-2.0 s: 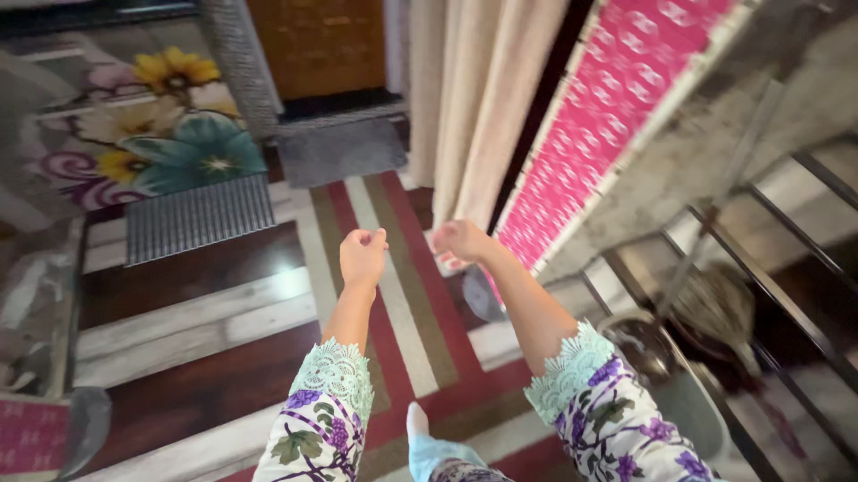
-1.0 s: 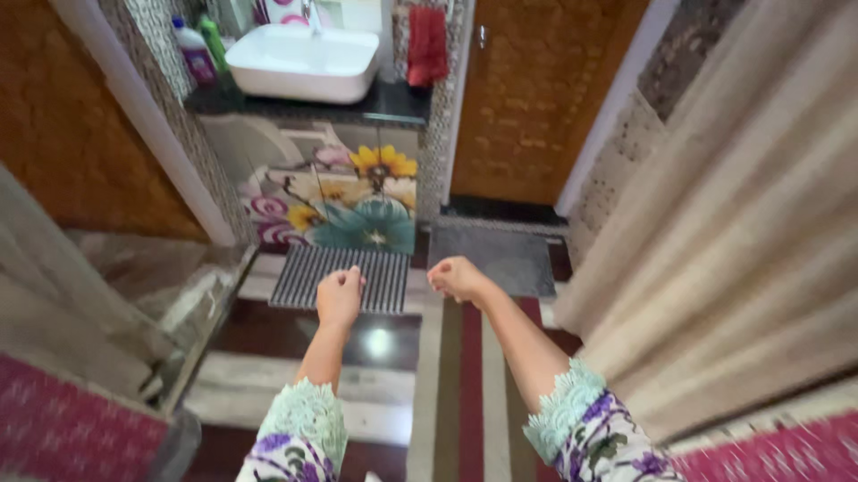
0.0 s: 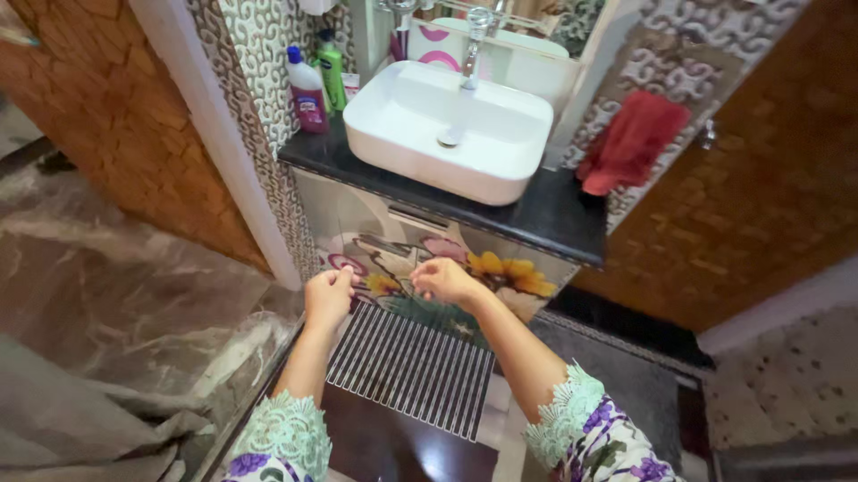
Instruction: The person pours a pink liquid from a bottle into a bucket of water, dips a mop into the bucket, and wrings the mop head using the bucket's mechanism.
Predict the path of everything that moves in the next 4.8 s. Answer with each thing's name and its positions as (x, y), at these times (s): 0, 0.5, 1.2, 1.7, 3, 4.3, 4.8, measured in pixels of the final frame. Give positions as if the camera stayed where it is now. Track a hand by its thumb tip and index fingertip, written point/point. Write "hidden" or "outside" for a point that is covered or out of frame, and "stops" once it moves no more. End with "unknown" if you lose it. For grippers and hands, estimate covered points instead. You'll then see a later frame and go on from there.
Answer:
plastic bottle of pink cleaner: (308, 96) (308, 96) (314, 106) (312, 111) (433, 235) outside hidden
blue bottle cap: (294, 55) (294, 55) (297, 59) (297, 65) (428, 182) hidden hidden
left hand: (349, 268)/(357, 283) (324, 169)/(321, 162) (308, 121)/(298, 105) (319, 123)/(295, 102) (432, 265)/(433, 217) outside unknown
right hand: (418, 282)/(413, 282) (355, 177)/(351, 179) (310, 97)/(324, 72) (302, 96)/(311, 76) (392, 216)/(436, 217) unknown

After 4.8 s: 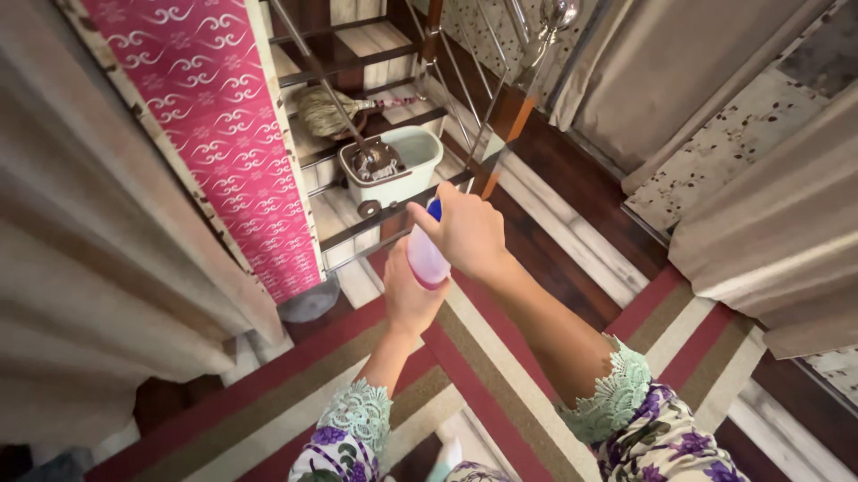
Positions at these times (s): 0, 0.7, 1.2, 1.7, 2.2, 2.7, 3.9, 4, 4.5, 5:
plastic bottle of pink cleaner: (426, 257) (444, 158) (443, 116) (418, 62) (419, 47) (421, 47) (390, 23) (391, 19) (391, 5) (388, 4)
blue bottle cap: (436, 210) (456, 104) (451, 66) (422, 15) outside outside (428, 7) stops
left hand: (449, 275)/(414, 235) (458, 177)/(436, 145) (454, 135)/(432, 105) (428, 75)/(410, 47) (432, 57)/(409, 35) (435, 58)/(412, 39) (397, 34)/(388, 2) (400, 30)/outside (393, 9)/outside (391, 8)/outside
right hand: (409, 211)/(445, 208) (471, 113)/(446, 98) (450, 67)/(450, 64) (416, 19)/(428, 17) (418, 1)/outside outside (430, 13)/(425, 6) stops

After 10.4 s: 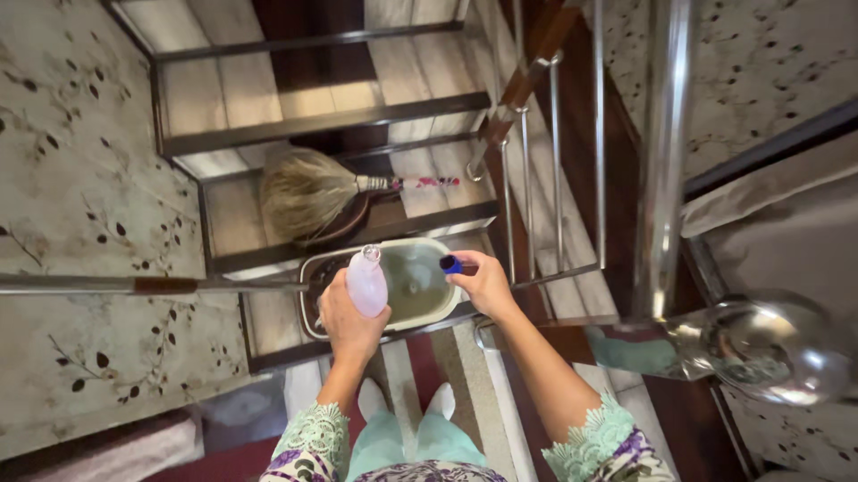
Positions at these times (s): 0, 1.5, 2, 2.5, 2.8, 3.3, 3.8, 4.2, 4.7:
plastic bottle of pink cleaner: (365, 288) (357, 309) (357, 300) (367, 293) (368, 297) (367, 296) (368, 298) (376, 297) (388, 290)
blue bottle cap: (450, 264) (440, 258) (422, 250) (420, 274) (425, 310) (423, 296) (425, 286) (414, 258) (404, 255)
left hand: (382, 305)/(346, 268) (374, 327)/(336, 291) (373, 315)/(340, 283) (381, 303)/(355, 281) (384, 311)/(355, 286) (380, 307)/(354, 284) (382, 310)/(355, 287) (388, 307)/(365, 284) (395, 296)/(374, 276)
right hand: (449, 279)/(449, 259) (444, 271)/(439, 250) (428, 259)/(423, 241) (419, 278)/(423, 268) (425, 319)/(428, 310) (424, 303)/(424, 293) (424, 289)/(426, 281) (423, 260)/(416, 252) (416, 259)/(402, 245)

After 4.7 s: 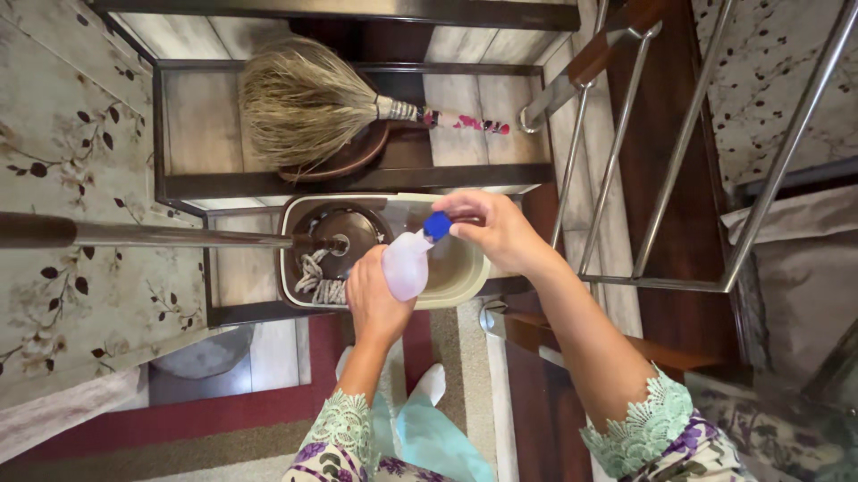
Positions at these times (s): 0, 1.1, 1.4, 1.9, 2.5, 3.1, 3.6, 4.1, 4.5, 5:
plastic bottle of pink cleaner: (402, 268) (405, 272) (406, 271) (410, 268) (409, 266) (378, 281) outside outside hidden hidden
blue bottle cap: (437, 225) (439, 246) (440, 247) (445, 241) (440, 238) (354, 253) outside hidden hidden hidden
left hand: (411, 277)/(386, 246) (419, 280)/(397, 244) (419, 283)/(397, 245) (421, 279)/(399, 242) (416, 274)/(394, 244) (418, 279)/(355, 251) (302, 452)/(182, 431) outside unknown
right hand: (454, 233)/(436, 209) (445, 233)/(462, 232) (444, 251)/(455, 214) (441, 247)/(451, 229) (436, 239)/(452, 229) (413, 297)/(419, 257) outside/(271, 378) outside outside outside

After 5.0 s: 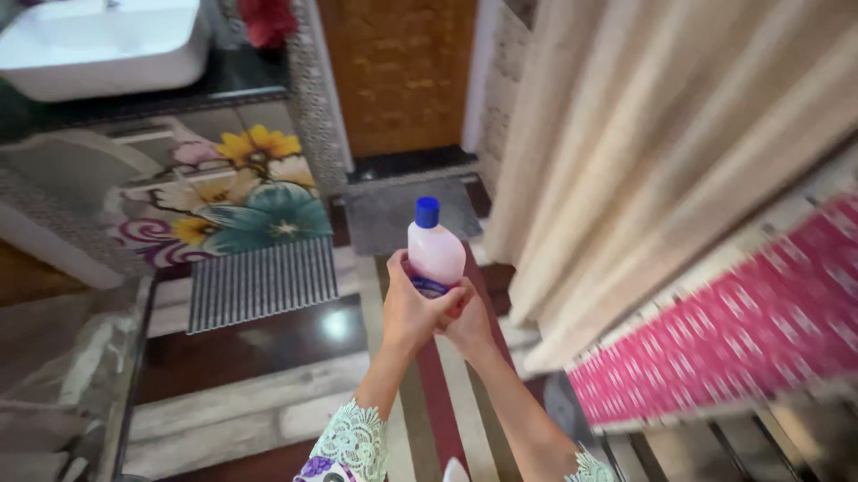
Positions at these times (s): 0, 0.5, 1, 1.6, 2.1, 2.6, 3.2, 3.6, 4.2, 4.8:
plastic bottle of pink cleaner: (436, 260) (309, 150) (263, 96) (247, 56) (243, 41) (241, 35) (238, 33) (238, 33) (238, 33) hidden
blue bottle cap: (426, 212) (278, 98) (233, 47) (220, 17) (219, 1) outside outside outside hidden hidden
left hand: (461, 293)/(405, 253) (339, 168)/(295, 152) (280, 119)/(253, 97) (257, 77)/(242, 61) (249, 57)/(237, 40) (245, 46)/(232, 31) (250, 71)/(235, 62) (256, 68)/(262, 65) (347, 121)/(348, 109) (457, 211)/(460, 211)
right hand: (422, 309)/(438, 288) (329, 196)/(329, 179) (281, 142)/(283, 126) (259, 92)/(261, 77) (255, 78)/(266, 64) (268, 81)/(275, 66) (273, 89)/(286, 77) (282, 80)/(288, 87) (365, 135)/(371, 141) (455, 237)/(459, 243)

